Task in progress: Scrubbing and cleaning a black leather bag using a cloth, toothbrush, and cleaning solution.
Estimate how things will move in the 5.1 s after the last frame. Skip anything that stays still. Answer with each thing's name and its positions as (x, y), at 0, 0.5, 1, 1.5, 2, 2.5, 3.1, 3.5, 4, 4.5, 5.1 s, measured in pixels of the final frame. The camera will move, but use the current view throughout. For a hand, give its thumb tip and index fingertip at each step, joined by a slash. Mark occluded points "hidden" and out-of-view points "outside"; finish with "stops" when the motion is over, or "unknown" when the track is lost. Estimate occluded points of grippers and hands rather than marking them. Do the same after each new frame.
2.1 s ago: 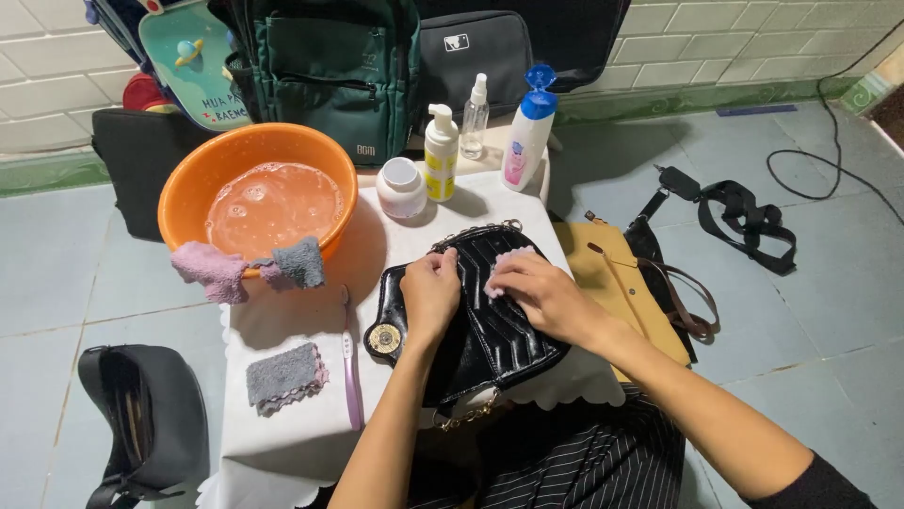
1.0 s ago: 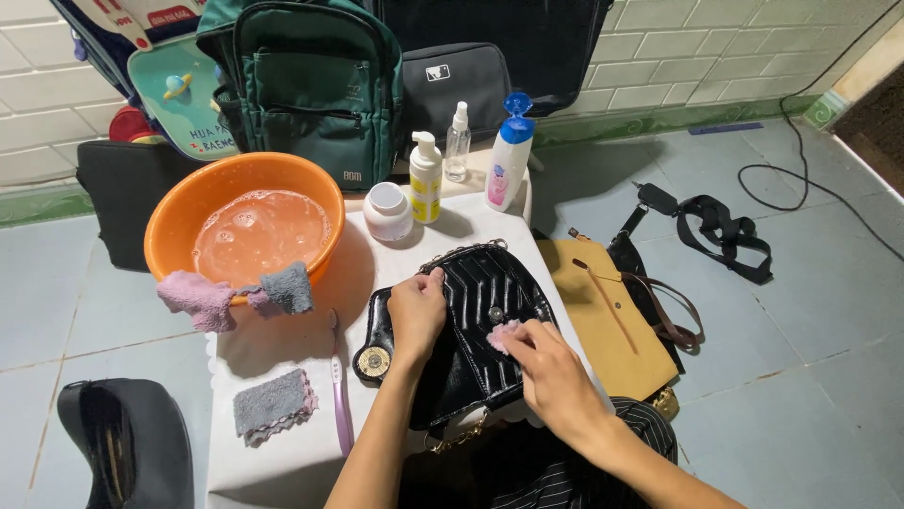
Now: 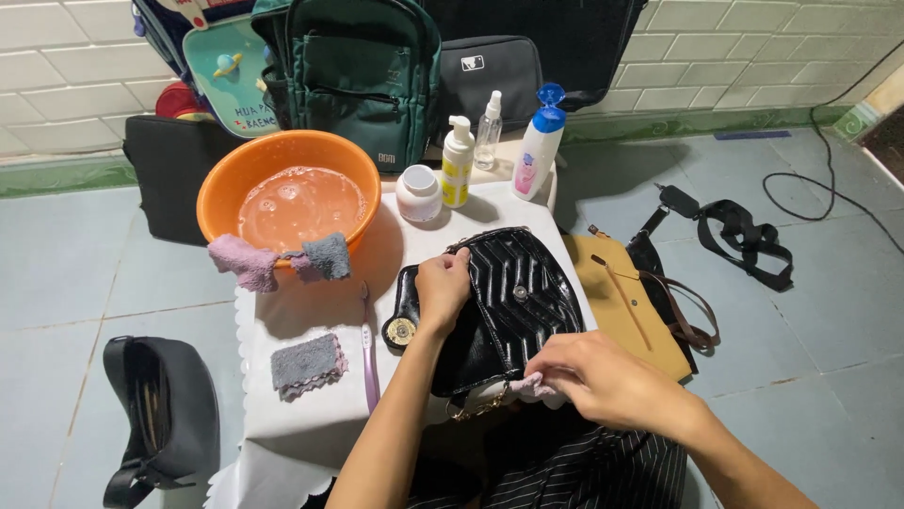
pink and gray cleaning cloth: (533, 385) (439, 315) (352, 250) (272, 191) (280, 182) (287, 174) (303, 191) (288, 180) (300, 207) (294, 169) (289, 159)
left hand: (463, 254)/(467, 277) (432, 356)/(426, 327) (350, 375)/(350, 344) (194, 414)/(194, 390) (144, 368)/(147, 346) (278, 159)/(276, 156) (295, 189)/(293, 196) (274, 150)/(282, 167) (292, 207)/(301, 192) (252, 148)/(262, 156) (266, 159)/(268, 162)

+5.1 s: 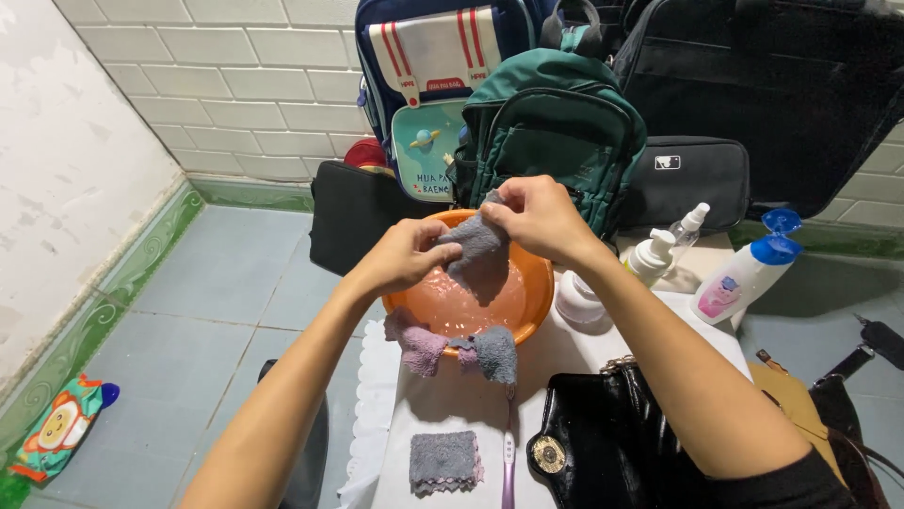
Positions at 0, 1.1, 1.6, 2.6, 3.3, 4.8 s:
pink and gray cleaning cloth: (479, 254) (466, 272) (463, 263) (442, 245) (451, 238) hidden
left hand: (457, 250)/(455, 251) (447, 252)/(445, 255) (450, 242)/(446, 243) (420, 243)/(431, 219) (467, 234)/(470, 252) (496, 229)/(492, 232)
right hand: (492, 214)/(489, 216) (486, 261)/(486, 260) (476, 238)/(477, 238) (461, 272)/(467, 238) (455, 229)/(451, 214) (488, 213)/(479, 233)

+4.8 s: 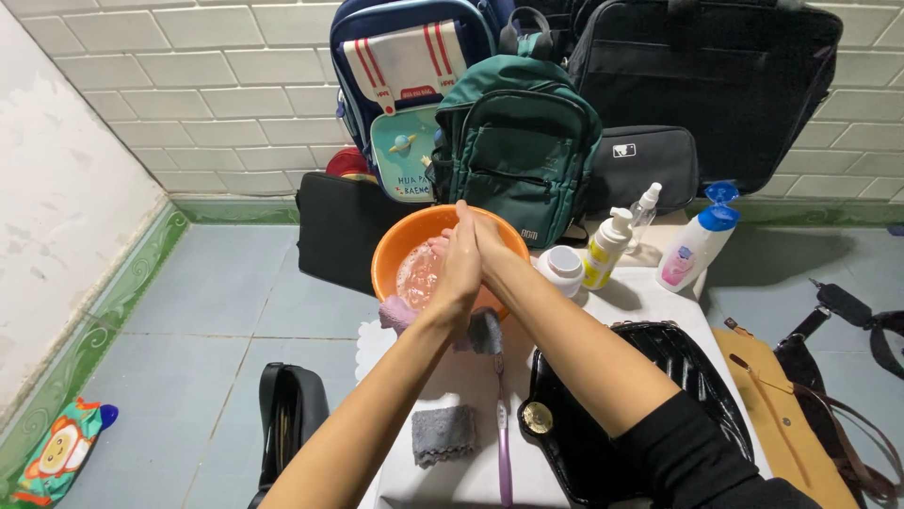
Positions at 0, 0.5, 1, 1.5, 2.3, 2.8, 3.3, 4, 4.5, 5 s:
pink and gray cleaning cloth: hidden hidden hidden hidden hidden hidden (413, 209) (531, 459) outside outside
left hand: (468, 214)/(466, 221) (432, 204)/(436, 219) (439, 214)/(449, 225) (456, 227)/(467, 230) (470, 200)/(486, 221) (456, 187)/(476, 220) (411, 212)/(418, 215) (506, 451)/(531, 403) outside outside
right hand: (462, 206)/(456, 225) (445, 199)/(443, 240) (435, 197)/(422, 224) (443, 196)/(453, 190) (440, 184)/(432, 224) (456, 186)/(444, 219) (473, 271)/(481, 269) (544, 495)/(535, 464) outside unknown

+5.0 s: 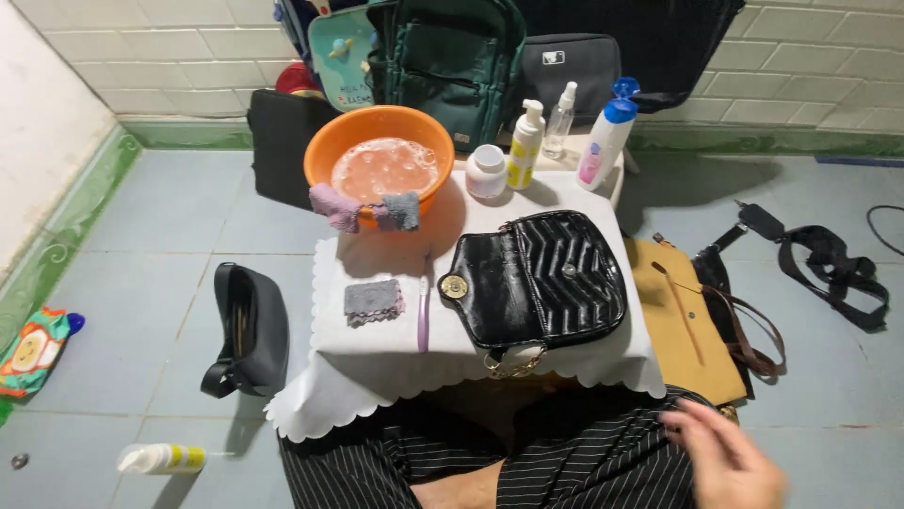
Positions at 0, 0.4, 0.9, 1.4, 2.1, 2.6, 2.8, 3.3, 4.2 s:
pink and gray cleaning cloth: (446, 368) (509, 382) (533, 373) (532, 381) (517, 415) (478, 412) (521, 327) (497, 246) (511, 301)
left hand: (231, 492)/(221, 482) (484, 385)/(490, 362) (504, 362)/(519, 370) (535, 366)/(528, 367) (499, 408)/(502, 392) (473, 408)/(478, 374) (446, 336)/(441, 312) (461, 318)/(461, 291) (452, 336)/(461, 298)

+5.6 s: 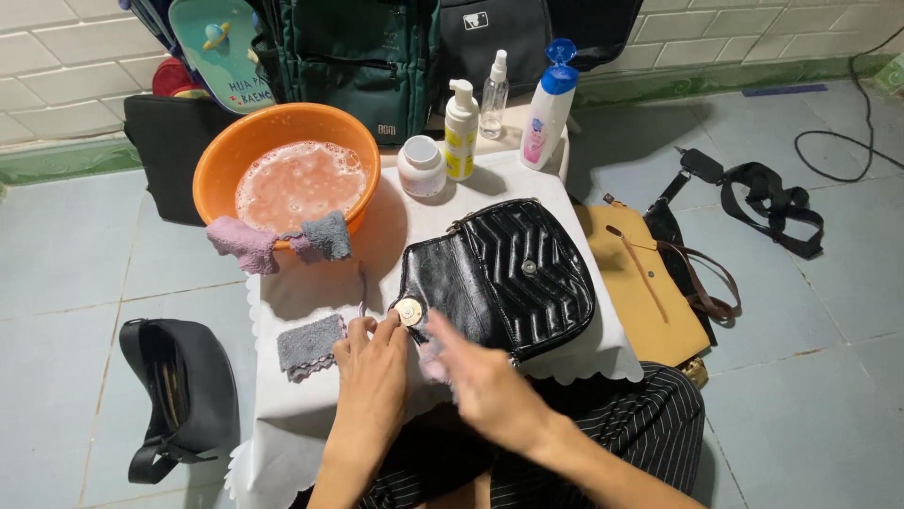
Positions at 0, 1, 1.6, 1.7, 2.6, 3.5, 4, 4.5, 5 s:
pink and gray cleaning cloth: (435, 356) (494, 324) (536, 308) (550, 282) (500, 278) (479, 242) (516, 331) (453, 368) (474, 376)
left hand: (400, 360)/(400, 342) (404, 356)/(405, 339) (408, 351)/(419, 297) (409, 350)/(419, 301) (413, 343)/(415, 296) (411, 348)/(416, 301) (408, 349)/(414, 300) (408, 343)/(418, 300) (407, 340)/(419, 299)
right hand: (457, 363)/(437, 307) (522, 365)/(499, 317) (536, 337)/(538, 303) (546, 311)/(551, 291) (485, 313)/(503, 272) (485, 269)/(479, 226) (525, 375)/(516, 327) (473, 410)/(451, 362) (486, 423)/(475, 369)

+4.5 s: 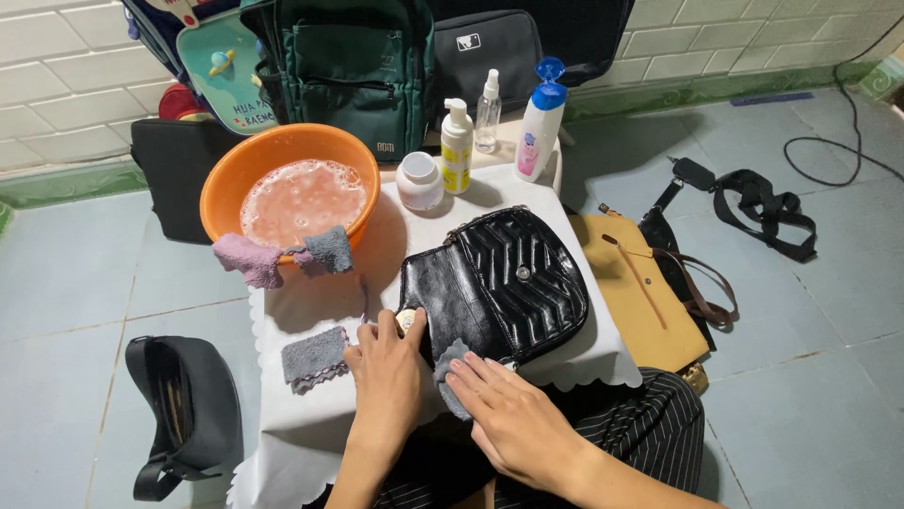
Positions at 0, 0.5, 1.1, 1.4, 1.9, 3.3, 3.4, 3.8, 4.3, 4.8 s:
pink and gray cleaning cloth: (453, 376) (475, 383) (536, 329) (486, 379) (434, 398) (428, 430) (441, 430) (446, 430) (445, 414) (374, 422)
left hand: (410, 353)/(419, 311) (409, 351)/(419, 310) (407, 359)/(419, 309) (436, 359)/(446, 335) (400, 382)/(418, 392) (446, 414)/(442, 399) (438, 405)/(438, 392) (420, 405)/(433, 397) (404, 414)/(417, 400) (373, 426)/(381, 403)
right hand: (475, 416)/(452, 370) (488, 429)/(475, 376) (515, 365)/(514, 328) (507, 356)/(477, 359) (466, 393)/(448, 374) (464, 483)/(434, 429) (495, 479)/(469, 441) (492, 428)/(479, 418) (481, 410)/(478, 379) (477, 420)/(454, 395)

